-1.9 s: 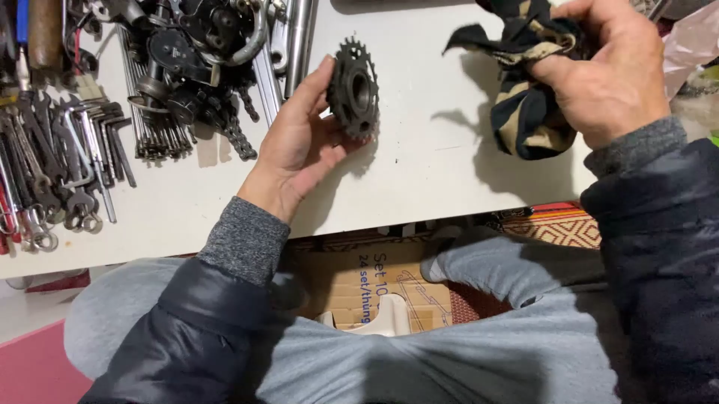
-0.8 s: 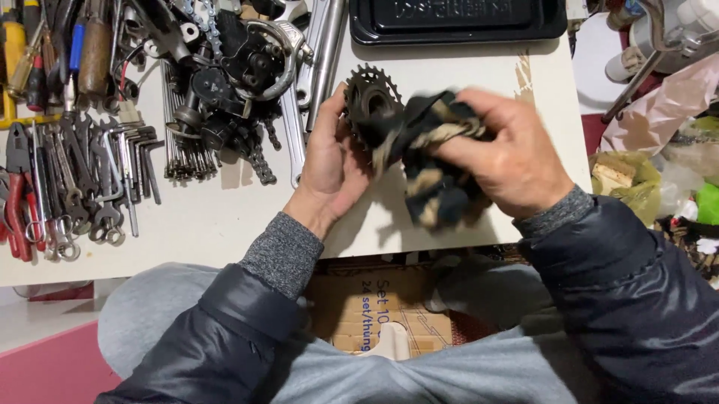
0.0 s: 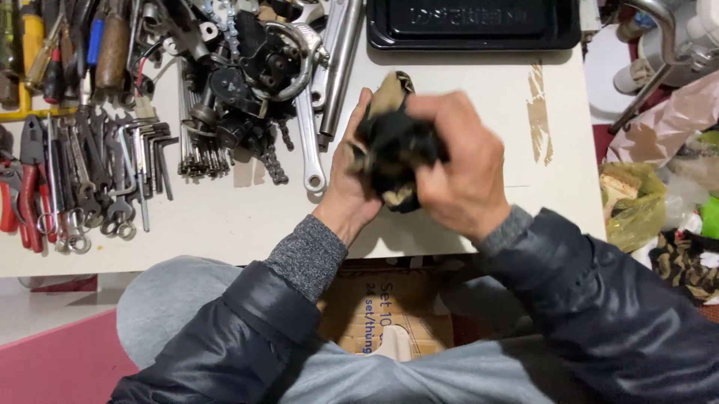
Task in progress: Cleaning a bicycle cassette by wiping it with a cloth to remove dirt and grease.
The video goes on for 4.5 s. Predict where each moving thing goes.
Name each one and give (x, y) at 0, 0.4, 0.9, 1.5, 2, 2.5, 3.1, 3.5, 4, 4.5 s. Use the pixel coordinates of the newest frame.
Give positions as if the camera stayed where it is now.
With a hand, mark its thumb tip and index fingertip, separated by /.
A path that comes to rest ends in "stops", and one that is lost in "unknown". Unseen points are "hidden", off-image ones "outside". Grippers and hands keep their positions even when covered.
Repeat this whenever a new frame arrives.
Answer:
dark metal bicycle cassette: (377, 112) (378, 118) (383, 124) (389, 133) (365, 136) (363, 115) (392, 97) (381, 112) (368, 129) (317, 98)
black and tan camouflage cloth: (395, 144) (448, 123) (408, 128) (446, 124) (392, 139) (385, 157) (361, 156) (388, 133) (438, 131) (400, 230)
left hand: (357, 161)/(371, 86) (345, 95)/(375, 81) (368, 107)/(407, 103) (351, 100)/(405, 94) (357, 103)/(395, 107) (331, 93)/(378, 111) (335, 98)/(389, 79) (354, 99)/(390, 77) (323, 97)/(366, 73) (252, 73)/(291, 27)
right hand: (420, 150)/(406, 114) (479, 82)/(483, 68) (427, 96)/(427, 75) (454, 75)/(467, 71) (415, 117)/(410, 104) (415, 151)/(382, 116) (369, 157)/(358, 131) (405, 136)/(405, 118) (450, 91)/(458, 85) (388, 233)/(372, 219)

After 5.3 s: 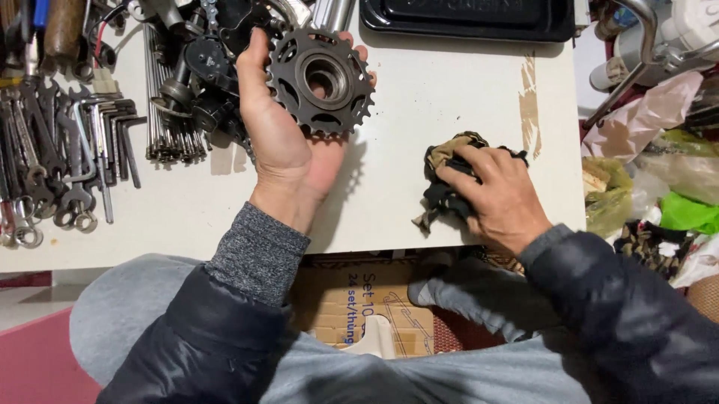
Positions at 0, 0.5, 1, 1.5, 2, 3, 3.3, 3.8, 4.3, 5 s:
dark metal bicycle cassette: (321, 82) (350, 98) (363, 114) (362, 106) (353, 101) (360, 102) (351, 97) (365, 99) (353, 99) (353, 101)
black and tan camouflage cloth: (461, 180) (454, 117) (416, 105) (393, 121) (396, 125) (381, 138) (404, 132) (503, 68) (398, 127) (360, 159)
left hand: (253, 44)/(318, 20) (305, 51)/(342, 56) (336, 70)/(380, 62) (328, 63)/(364, 70) (308, 63)/(355, 41) (321, 69)/(350, 65) (298, 68)/(331, 67) (317, 68)/(347, 77) (316, 69)/(349, 58) (316, 80)/(354, 83)
right hand: (441, 207)/(440, 166) (476, 127)/(456, 90) (454, 109)/(450, 103) (421, 120)/(402, 89) (413, 129)/(412, 47) (416, 143)/(384, 102) (405, 130)/(408, 89) (541, 28)/(529, 27) (415, 139)/(399, 103) (382, 166)/(359, 156)

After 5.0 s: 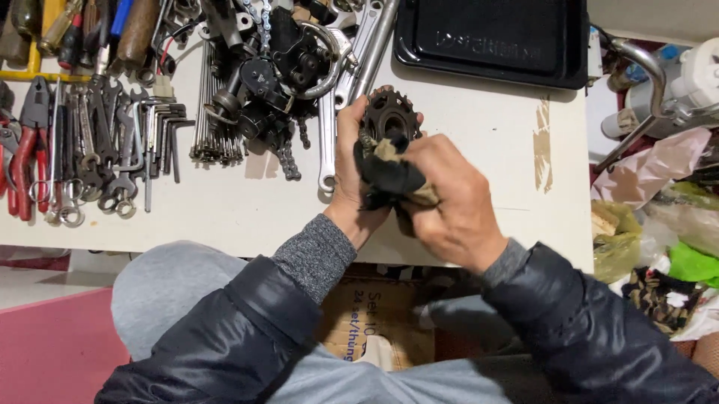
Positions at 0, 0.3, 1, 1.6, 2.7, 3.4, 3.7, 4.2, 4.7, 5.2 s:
dark metal bicycle cassette: (391, 126) (400, 132) (408, 154) (414, 171) (408, 170) (415, 133) (399, 165) (405, 158) (412, 154) (391, 158)
black and tan camouflage cloth: (393, 177) (472, 126) (415, 118) (421, 126) (416, 126) (490, 94) (415, 133) (424, 118) (447, 101) (412, 135)
left hand: (362, 104)/(393, 110) (373, 97)/(401, 102) (391, 117)/(415, 110) (404, 115)/(432, 112) (410, 108)/(440, 109) (383, 77)/(430, 85) (378, 95)/(419, 104) (390, 97)/(431, 98) (392, 112)/(429, 117) (383, 99)/(415, 101)
right hand: (412, 185)/(393, 174) (467, 116)/(485, 93) (419, 163)/(422, 103) (415, 137)/(429, 118) (422, 133)/(424, 113) (489, 86)/(491, 79) (416, 143)/(407, 111) (438, 110)/(441, 81) (453, 97)/(459, 77) (413, 120)/(414, 110)

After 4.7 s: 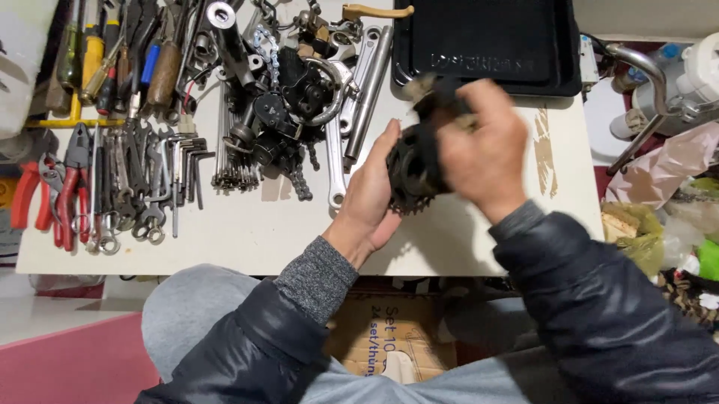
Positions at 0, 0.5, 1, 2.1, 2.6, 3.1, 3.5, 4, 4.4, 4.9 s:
dark metal bicycle cassette: (411, 172) (392, 177) hidden (386, 143) (414, 158) (406, 163) (400, 176) (401, 158) (411, 162) (409, 157)
black and tan camouflage cloth: (438, 121) (408, 154) (408, 151) (447, 165) (472, 147) (481, 125) (414, 144) (400, 161) (465, 123) (459, 148)
left hand: (389, 135)/(424, 136) (380, 124)/(410, 123) (382, 135)/(407, 129) (345, 111)/(387, 104) (372, 118)/(416, 127) (376, 126)/(411, 116) (389, 136)/(415, 129) (380, 134)/(401, 126) (383, 126)/(415, 135) (382, 126)/(407, 135)
right hand: (443, 118)/(446, 99) (408, 141)/(407, 132) (406, 137)/(411, 132) (444, 130)/(443, 125) (443, 152)/(458, 119) (464, 127)/(477, 96) (419, 144)/(418, 99) (403, 173)/(401, 155) (473, 111)/(471, 99) (455, 154)/(456, 128)

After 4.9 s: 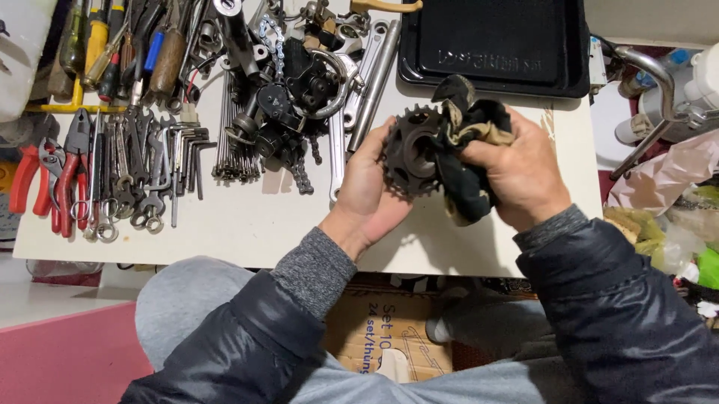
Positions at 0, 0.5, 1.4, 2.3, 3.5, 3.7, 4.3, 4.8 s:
dark metal bicycle cassette: (418, 153) (420, 166) hidden (407, 147) (405, 154) (415, 146) (393, 166) (411, 139)
black and tan camouflage cloth: (469, 146) (492, 119) (406, 163) (404, 162) (467, 139) (504, 122) (413, 159) (411, 175)
left hand: (391, 120)/(417, 130) (392, 120)/(434, 122) (392, 133)/(408, 139) (384, 129)/(410, 131) (376, 117)/(428, 125) (378, 124)/(417, 125) (385, 123)/(415, 129) (386, 125)/(418, 122)
right hand: (463, 152)/(466, 126) (492, 129)/(485, 106) (405, 175)/(411, 170) (410, 174)/(410, 172) (480, 116)/(469, 108) (520, 95)/(510, 84) (404, 174)/(416, 148) (405, 164)/(403, 158)

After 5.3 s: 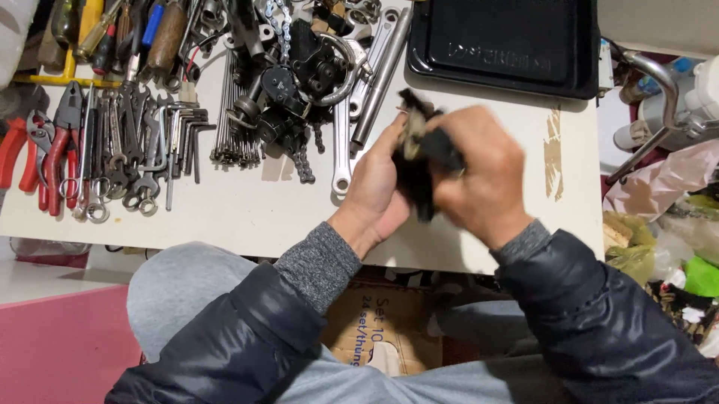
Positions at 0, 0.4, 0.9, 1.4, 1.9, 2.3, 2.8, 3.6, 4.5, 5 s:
dark metal bicycle cassette: (418, 129) (416, 129) (411, 133) (415, 142) (428, 164) (406, 156) (406, 150) hidden hidden (417, 138)
black and tan camouflage cloth: (424, 151) (422, 166) (420, 161) (466, 150) (482, 152) (437, 157) (431, 150) (434, 145) (429, 152) (479, 135)
left hand: (401, 118)/(432, 124) (397, 112)/(426, 108) (398, 112)/(423, 105) (384, 118)/(410, 121) (406, 116)/(452, 128) (401, 109)/(437, 132) (402, 118)/(445, 120) (404, 119)/(438, 118) (408, 112)/(444, 132) (379, 107)/(423, 104)
right hand: (437, 153)/(429, 132) (433, 160)/(414, 140) (429, 163)/(412, 142) (457, 138)/(446, 134) (476, 148)/(475, 119) (434, 166)/(435, 133) (418, 144)/(430, 141) (425, 142)/(435, 142) (434, 147)/(435, 129) (472, 127)/(463, 112)

